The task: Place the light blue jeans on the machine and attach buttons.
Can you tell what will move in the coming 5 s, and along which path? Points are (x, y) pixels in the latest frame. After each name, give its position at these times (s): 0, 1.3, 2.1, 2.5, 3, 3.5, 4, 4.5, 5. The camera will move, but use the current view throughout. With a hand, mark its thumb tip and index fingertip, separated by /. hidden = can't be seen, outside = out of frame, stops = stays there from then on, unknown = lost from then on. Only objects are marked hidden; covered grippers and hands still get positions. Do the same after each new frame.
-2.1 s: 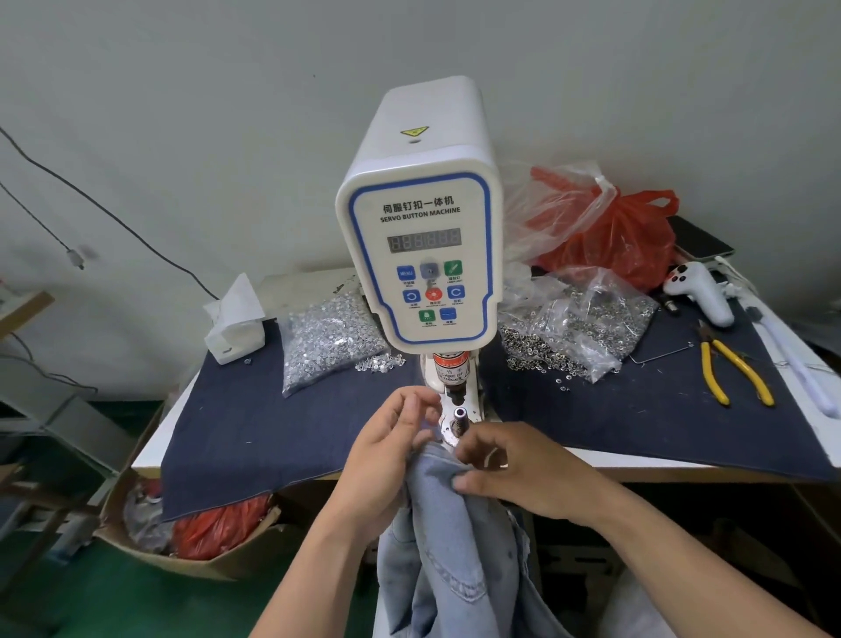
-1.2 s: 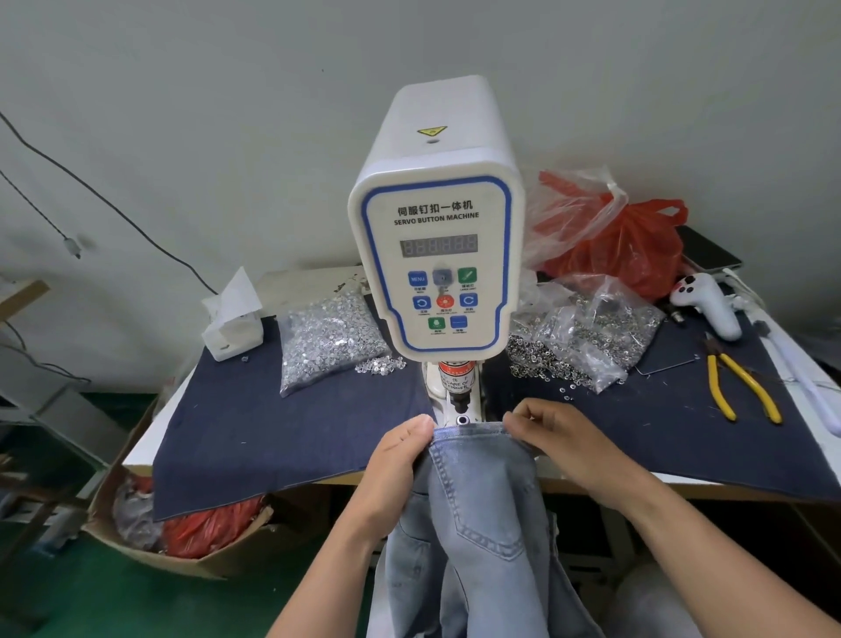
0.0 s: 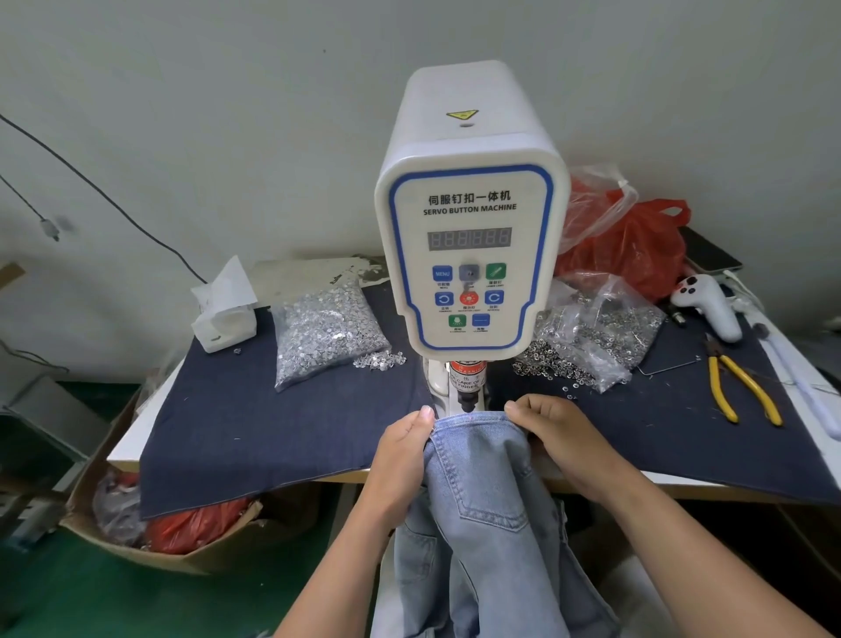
light blue denim shorts: (486, 533) (482, 547) (388, 526) (397, 518) (401, 518) (403, 515) (410, 509) (412, 514) (422, 538)
left hand: (429, 405)/(436, 446) (438, 416)/(429, 457) (339, 382)/(351, 421) (380, 376)/(369, 374) (376, 372)/(369, 367) (369, 367)/(366, 362) (368, 365)/(372, 365) (371, 374)/(375, 371) (406, 409)/(409, 405)
right hand: (503, 402)/(518, 430) (498, 422)/(512, 447) (572, 369)/(575, 373) (576, 362)/(571, 367) (557, 362)/(568, 369) (571, 361)/(572, 377) (590, 376)/(577, 381) (579, 369)/(571, 373) (510, 395)/(512, 407)

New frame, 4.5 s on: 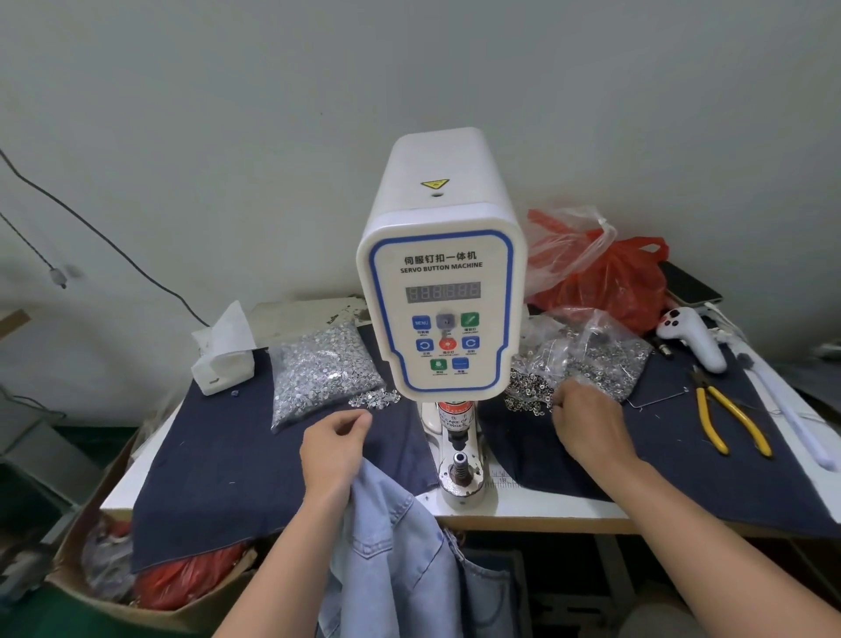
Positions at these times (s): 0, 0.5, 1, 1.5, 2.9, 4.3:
light blue denim shorts: (407, 559) (417, 585) (422, 603) (427, 609) (450, 608) (464, 622)
left hand: (366, 413)/(369, 411) (400, 449)/(402, 445) (416, 457)/(418, 453) (424, 457)/(427, 454) (459, 451)/(460, 451) (423, 500)/(407, 525)
right hand: (570, 404)/(562, 408) (501, 432)/(504, 444) (458, 448)/(459, 461) (462, 445)/(462, 460) (535, 439)/(513, 451) (485, 544)/(478, 527)

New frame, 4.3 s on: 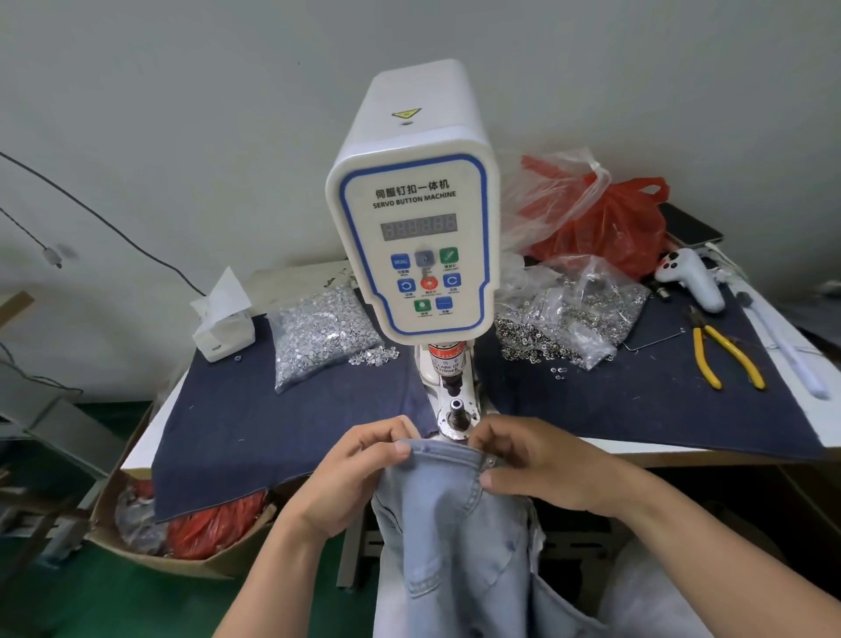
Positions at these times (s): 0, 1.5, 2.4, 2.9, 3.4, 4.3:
light blue denim shorts: (460, 546) (480, 519) (482, 517) (483, 535) (453, 567) (551, 555)
left hand: (418, 441)/(404, 464) (412, 414)/(416, 430) (417, 415)/(421, 429) (422, 442)/(427, 453) (366, 452)/(351, 485) (479, 489)/(491, 502)
right hand: (478, 478)/(471, 462) (480, 395)/(479, 413) (483, 399)/(484, 420) (512, 450)/(487, 432) (486, 504)/(482, 543) (593, 474)/(555, 455)

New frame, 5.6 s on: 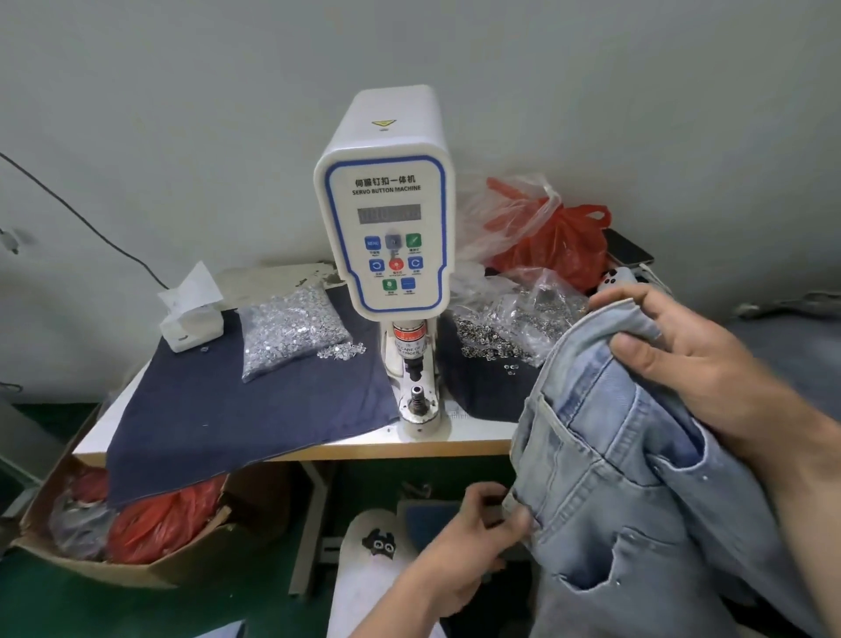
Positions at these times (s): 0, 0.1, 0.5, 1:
light blue denim shorts: (644, 487) (645, 485) (501, 423) (505, 473)
left hand: (543, 522)/(520, 500) (552, 540)/(539, 502) (372, 379)/(392, 385) (345, 370)/(383, 388)
right hand: (611, 344)/(590, 308) (618, 342)/(598, 302) (609, 354)/(620, 352) (589, 367)/(570, 367)

